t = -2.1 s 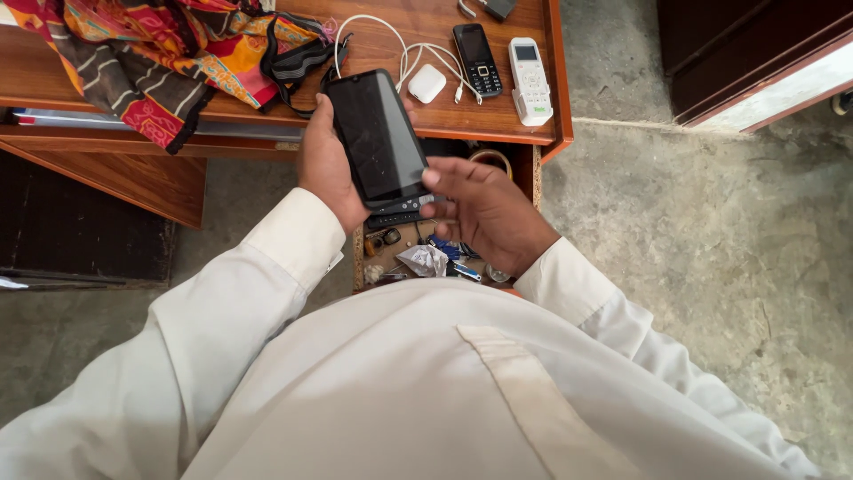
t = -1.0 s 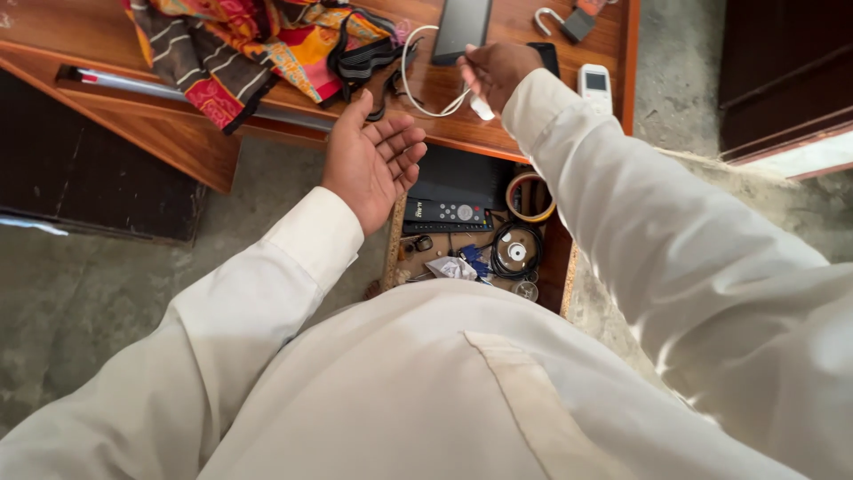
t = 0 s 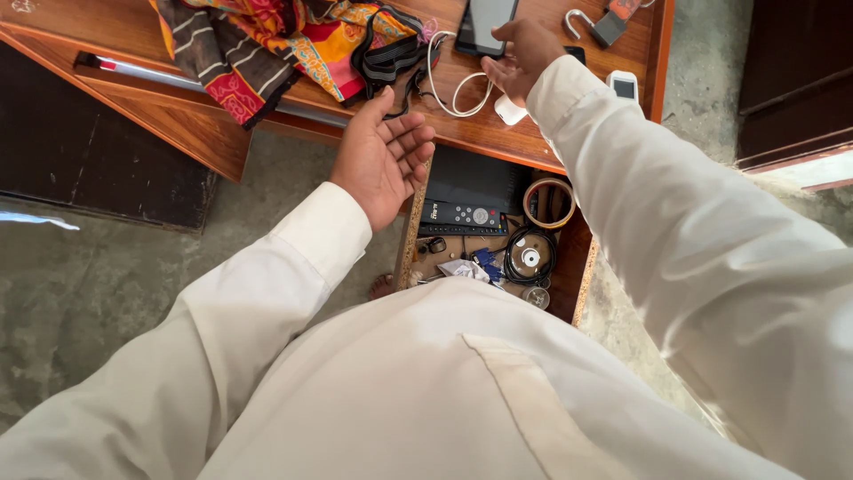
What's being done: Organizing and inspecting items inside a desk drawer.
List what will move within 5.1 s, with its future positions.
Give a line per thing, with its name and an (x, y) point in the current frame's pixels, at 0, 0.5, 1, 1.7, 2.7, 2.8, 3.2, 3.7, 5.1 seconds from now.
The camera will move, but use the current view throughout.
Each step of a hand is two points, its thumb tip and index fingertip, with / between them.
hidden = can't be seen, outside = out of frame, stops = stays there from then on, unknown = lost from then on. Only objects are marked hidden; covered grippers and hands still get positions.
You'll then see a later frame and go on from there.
black smartphone: (486, 23) (462, 19) stops
left hand: (386, 93)/(413, 121) (398, 103)/(422, 133) (432, 140)/(445, 167) (421, 248)/(416, 254) (408, 259)/(397, 260) (400, 261)/(392, 267) (404, 257)/(395, 264) (403, 257)/(394, 264) (421, 280)/(411, 280)
right hand: (498, 29)/(498, 41) (528, 17)/(509, 25) (544, 273)/(535, 278) (510, 282)/(513, 287) (508, 287)/(508, 284) (506, 287)/(506, 285) (506, 283)/(507, 280) (504, 288)/(503, 285) (495, 219)/(488, 206)

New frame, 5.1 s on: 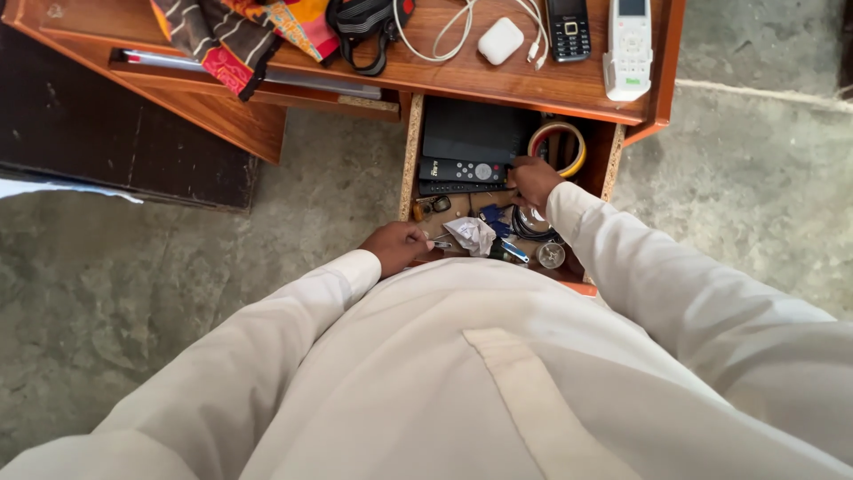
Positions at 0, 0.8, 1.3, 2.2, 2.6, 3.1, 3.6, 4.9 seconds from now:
black remote with grey round buttons: (464, 171) (462, 166) (464, 167) (519, 142) (545, 151) (550, 157) (568, 161) (581, 143)
small black battery cover: hidden hidden hidden hidden (494, 233) (492, 239) (502, 242) (485, 212)
left hand: (431, 246)/(424, 247) (433, 240)/(427, 243) (424, 221)/(421, 234) (485, 141)/(502, 138) (523, 186)/(527, 189) (512, 171)/(546, 198) (537, 186)/(551, 204) (510, 144)/(514, 172)
right hand: (510, 179)/(503, 168) (497, 163)/(499, 160) (511, 169)/(505, 167) (553, 135)/(545, 125) (574, 131)/(564, 128) (579, 134)/(566, 138) (602, 132)/(576, 134) (630, 98)/(583, 104)

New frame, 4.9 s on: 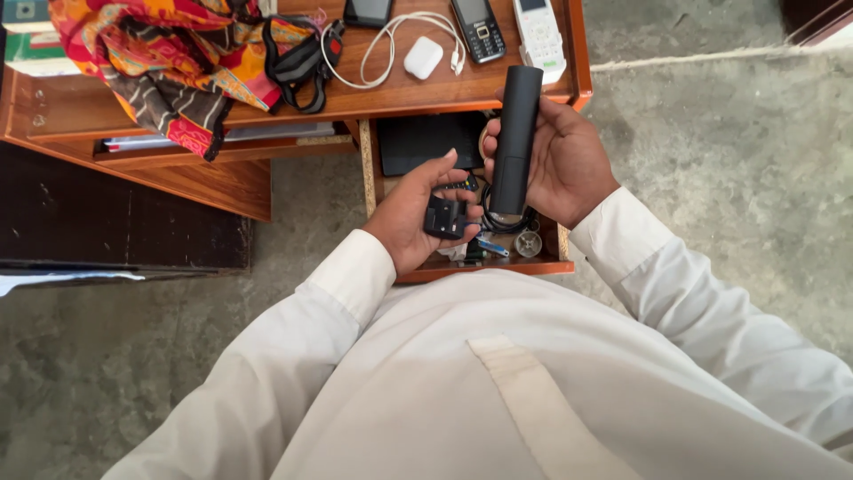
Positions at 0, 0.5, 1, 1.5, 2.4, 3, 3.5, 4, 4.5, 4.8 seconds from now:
black remote with grey round buttons: (514, 139) (509, 126) (496, 142) (484, 154) (439, 211) (446, 180) (435, 171) (416, 173) (414, 173) (410, 161)
small black battery cover: (445, 217) (431, 200) (418, 179) (419, 179) (392, 191) (374, 199) (377, 184) (374, 194) hidden hidden
left hand: (448, 153)/(465, 177) (439, 144)/(455, 167) (421, 139)/(447, 146) (433, 134)/(446, 164) (406, 183)/(428, 204) (380, 185)/(400, 185) (380, 191)/(399, 171) (381, 177)/(391, 174) (372, 163)/(395, 178) (348, 141)/(384, 157)
right hand: (543, 91)/(503, 105) (535, 84)/(492, 85) (499, 97)/(487, 108) (508, 118)/(500, 130) (470, 195)/(481, 186) (477, 171)/(496, 159) (458, 164)/(484, 144) (463, 159)/(470, 146) (465, 169)/(470, 155) (469, 173)/(474, 159)

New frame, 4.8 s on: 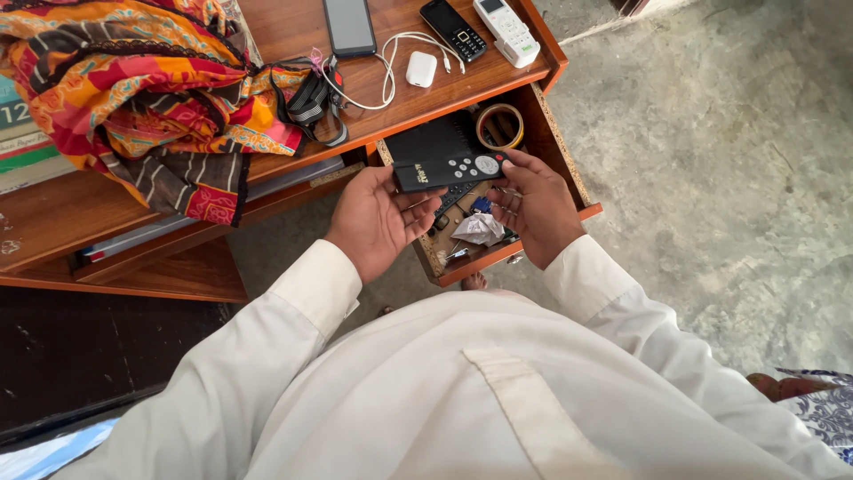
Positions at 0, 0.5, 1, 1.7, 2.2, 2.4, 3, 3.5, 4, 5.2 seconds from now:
black remote with grey round buttons: (450, 169) (454, 173) (453, 187) (445, 174) (454, 172) (475, 176) (543, 183) (586, 184) (592, 173) (495, 175)
left hand: (389, 166)/(425, 173) (395, 162)/(411, 173) (389, 185)/(402, 190) (389, 175)/(400, 178) (397, 169)/(411, 181) (431, 179)/(434, 187) (504, 210)/(518, 201) (543, 201)/(555, 197) (555, 180)/(558, 183) (437, 202)/(432, 198)
right hand: (510, 164)/(500, 154) (509, 174)/(506, 163) (509, 176)/(504, 168) (497, 170)/(496, 158) (515, 161)/(507, 160) (527, 153)/(519, 156) (578, 153)/(573, 143) (633, 168)/(627, 158) (629, 161)/(628, 155) (552, 136)/(550, 141)

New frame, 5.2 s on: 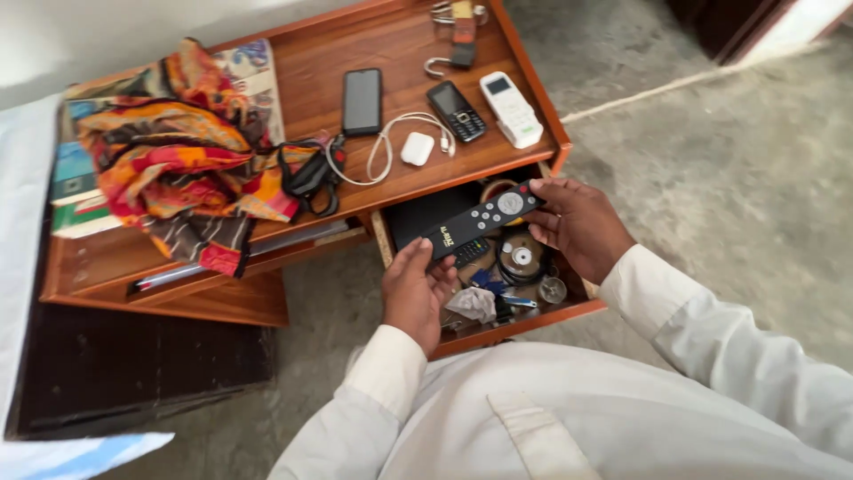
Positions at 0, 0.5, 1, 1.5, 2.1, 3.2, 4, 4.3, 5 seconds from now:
black remote with grey round buttons: (482, 220) (489, 214) (487, 207) (487, 202) (492, 194) (501, 197) (521, 206) (515, 205) (508, 190)
small black battery cover: hidden hidden hidden hidden hidden hidden (490, 243) (485, 243) (482, 218)
left hand: (425, 245)/(427, 240) (429, 245)/(424, 233) (425, 236)/(423, 228) (424, 227)/(422, 218) (419, 216)/(432, 199) (431, 224)/(454, 224) (459, 231)/(491, 228) (455, 220)/(485, 224) (476, 225)/(484, 201)
right hand: (539, 181)/(539, 186) (538, 179)/(533, 179) (546, 182)/(529, 177) (550, 180)/(533, 175) (550, 164)/(537, 169) (564, 159)/(540, 162) (566, 157)/(567, 172) (559, 160)/(553, 169) (550, 156)/(549, 161)

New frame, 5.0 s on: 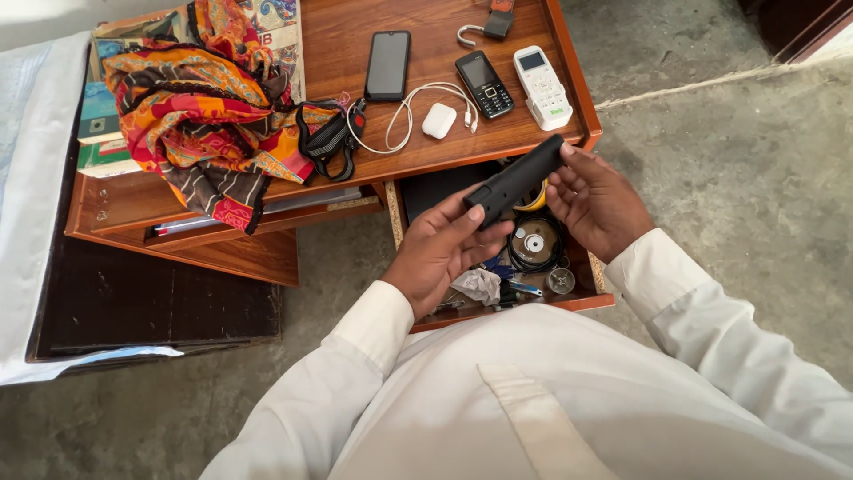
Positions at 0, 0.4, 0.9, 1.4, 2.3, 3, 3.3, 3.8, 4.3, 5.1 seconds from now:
black remote with grey round buttons: (516, 180) (509, 185) (481, 190) (412, 137) (360, 122) (349, 110) stops
left hand: (476, 211)/(490, 188) (459, 205)/(480, 193) (442, 231)/(443, 219) (408, 199)/(405, 190) (368, 149)/(366, 151) (372, 174)/(378, 179) (442, 258)/(445, 259) (457, 313)/(457, 312) stops
right hand: (570, 148)/(568, 154) (558, 147)/(552, 154) (536, 154)/(526, 132) (507, 156)/(501, 153) (477, 160)/(475, 166) (489, 168)/(485, 175) (509, 194)/(507, 200) (553, 297)/(558, 294) (559, 292)/(568, 295) (557, 288)/(565, 292)

